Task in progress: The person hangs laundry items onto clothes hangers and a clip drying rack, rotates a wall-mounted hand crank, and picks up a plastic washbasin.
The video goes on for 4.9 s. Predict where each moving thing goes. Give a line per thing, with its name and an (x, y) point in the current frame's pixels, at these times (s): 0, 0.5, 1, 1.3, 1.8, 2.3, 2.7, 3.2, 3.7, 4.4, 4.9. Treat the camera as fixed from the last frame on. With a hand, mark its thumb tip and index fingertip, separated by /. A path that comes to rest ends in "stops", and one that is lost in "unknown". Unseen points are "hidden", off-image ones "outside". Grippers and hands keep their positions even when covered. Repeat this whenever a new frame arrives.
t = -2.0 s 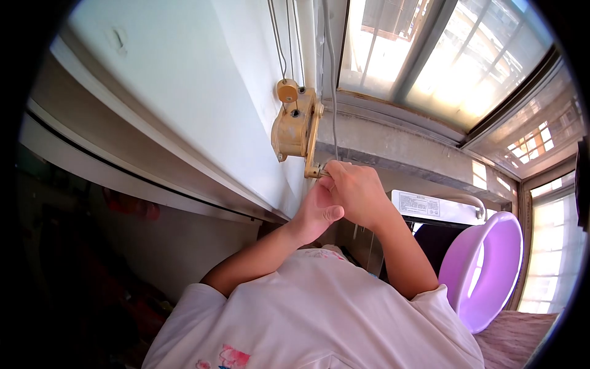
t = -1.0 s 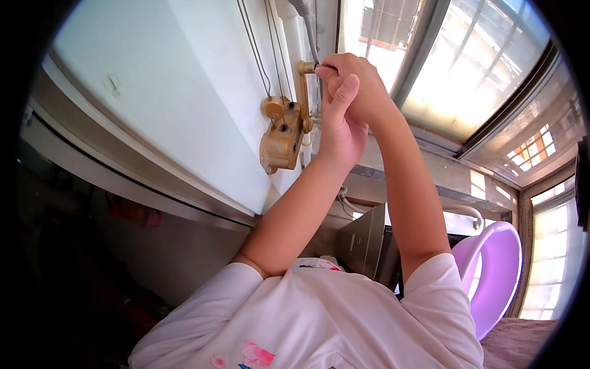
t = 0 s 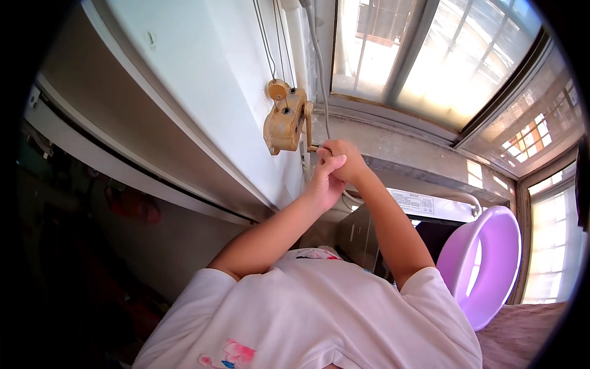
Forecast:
gold winch crank handle: (309, 132) (300, 143) (296, 110) (300, 84) (310, 75) (314, 99) (311, 125) (305, 140) (299, 134) (305, 76) (312, 78)
left hand: (339, 157)/(342, 147) (342, 188)/(338, 163) (353, 129)/(333, 92) (346, 84)/(338, 63) (342, 63)/(338, 56) (339, 94)/(346, 93) (336, 136)/(339, 132) (337, 174)/(334, 161) (345, 163)/(339, 139) (349, 64)/(343, 54) (342, 65)/(343, 63)
right hand: (320, 152)/(327, 156) (311, 168)/(323, 171) (311, 115)/(323, 119) (319, 78)/(327, 86) (325, 61)/(333, 67) (328, 102)/(333, 104) (323, 141)/(327, 139) (316, 168)/(321, 168) (314, 157)/(325, 156) (323, 65)/(332, 73) (328, 68)/(337, 74)

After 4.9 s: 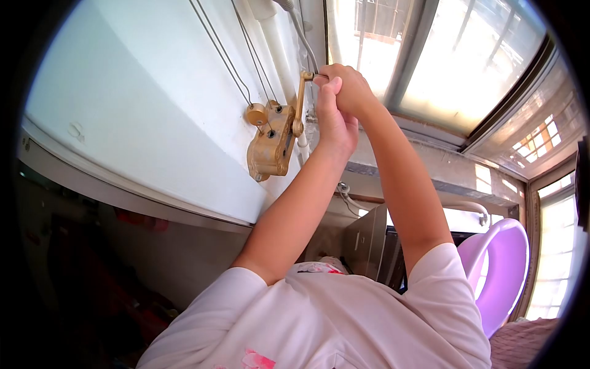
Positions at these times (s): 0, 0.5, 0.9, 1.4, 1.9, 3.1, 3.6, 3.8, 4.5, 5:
gold winch crank handle: (301, 93) (307, 128) (302, 151) (287, 168) (277, 122) (307, 116) (302, 149) (297, 162) (278, 118) (296, 89)
left hand: (332, 79)/(335, 73) (335, 127)/(342, 123) (338, 183)/(337, 168) (334, 232)/(329, 183) (339, 159)/(324, 106) (329, 117)/(331, 111) (327, 178)/(321, 167) (316, 207)/(319, 189) (321, 139)/(321, 101) (320, 79)/(337, 69)
right hand: (319, 80)/(330, 86) (322, 132)/(330, 134) (319, 175)/(324, 174) (304, 193)/(312, 191) (300, 126)/(308, 129) (326, 118)/(332, 120) (322, 173)/(326, 172) (320, 197)/(321, 191) (305, 118)/(310, 108) (320, 75)/(323, 68)

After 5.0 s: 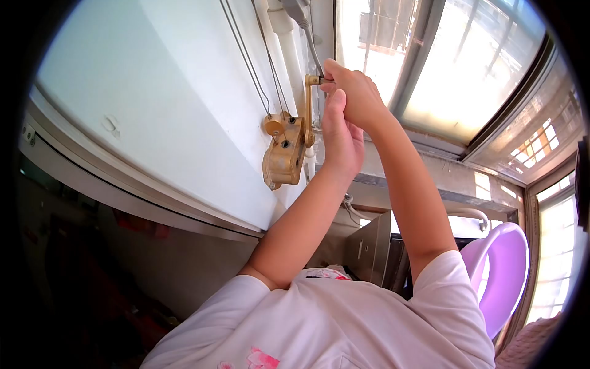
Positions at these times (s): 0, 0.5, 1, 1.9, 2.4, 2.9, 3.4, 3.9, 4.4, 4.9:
gold winch crank handle: (309, 101) (316, 129) (312, 160) (296, 131) (310, 101) (315, 131) (311, 163) (300, 168) (302, 116) (312, 104)
left hand: (333, 92)/(347, 83) (336, 128)/(345, 128) (333, 189)/(338, 183) (350, 158)/(341, 115) (343, 88)/(351, 81) (341, 131)/(351, 127) (337, 193)/(346, 183) (344, 216)/(342, 177) (345, 119)/(347, 95) (339, 89)/(344, 82)
right hand: (331, 88)/(334, 81) (331, 129)/(337, 127) (327, 184)/(329, 181) (319, 142)/(321, 134) (334, 89)/(336, 92) (334, 138)/(336, 138) (324, 189)/(330, 188) (313, 192)/(324, 190) (323, 110)/(331, 116) (331, 90)/(338, 95)

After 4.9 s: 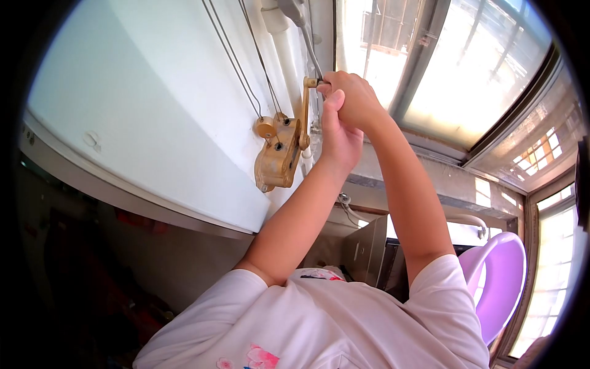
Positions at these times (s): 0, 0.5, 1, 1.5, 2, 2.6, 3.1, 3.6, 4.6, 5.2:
gold winch crank handle: (306, 104) (313, 131) (306, 161) (290, 174) (290, 128) (309, 108) (312, 146) (300, 178) (303, 104) (311, 129)
left hand: (334, 90)/(340, 82) (335, 131)/(343, 126) (330, 188)/(340, 180) (328, 227)/(332, 179) (340, 145)/(353, 106) (336, 88)/(349, 82) (335, 153)/(344, 147) (330, 221)/(337, 200) (339, 89)/(349, 77) (341, 127)/(349, 124)
right hand: (327, 90)/(335, 96) (329, 133)/(335, 138) (319, 183)/(326, 186) (303, 201)/(315, 200) (308, 125)/(317, 125) (324, 92)/(334, 99) (324, 153)/(330, 157) (312, 205)/(321, 206) (322, 88)/(329, 93) (326, 130)/(334, 134)

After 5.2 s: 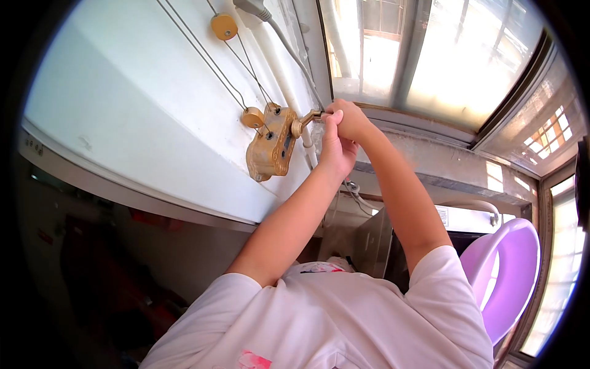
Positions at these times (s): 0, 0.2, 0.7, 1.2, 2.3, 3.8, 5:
gold winch crank handle: (307, 118) (308, 134) (296, 165) (272, 147) (305, 105) (268, 132) (309, 126)
left hand: (336, 112)/(346, 110) (335, 137)/(346, 134) (327, 205)/(339, 187) (319, 176)/(327, 138) (330, 93)/(336, 95) (312, 157)/(321, 126) (335, 128)/(342, 128)
right hand: (323, 117)/(332, 121) (324, 141)/(329, 143) (308, 194)/(318, 197) (287, 157)/(300, 156) (318, 97)/(330, 105) (284, 142)/(301, 142) (321, 131)/(331, 136)

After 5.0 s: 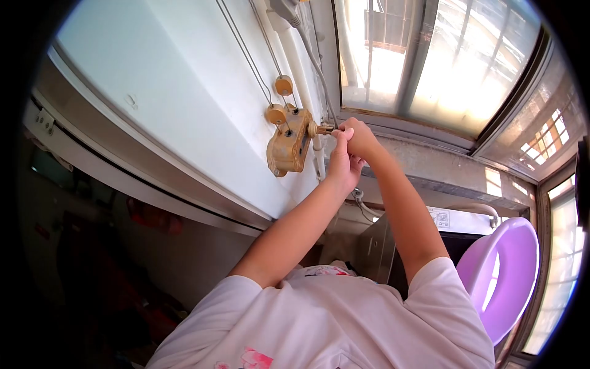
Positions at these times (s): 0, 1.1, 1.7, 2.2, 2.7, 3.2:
gold winch crank handle: (322, 129) (318, 153) (324, 164) stops
purple plastic washbasin: (499, 278) (499, 278) (499, 278) (494, 282) (491, 285) (433, 352)
left hand: (347, 130)/(353, 131) (344, 176)/(353, 173) (398, 288)/(404, 281) (461, 329)/(462, 320) (454, 323)/(460, 310) outside/(377, 368)
right hand: (333, 134)/(342, 139) (332, 174)/(339, 174) (421, 308)/(425, 303) (462, 345)/(456, 339) (461, 361)/(461, 353) outside

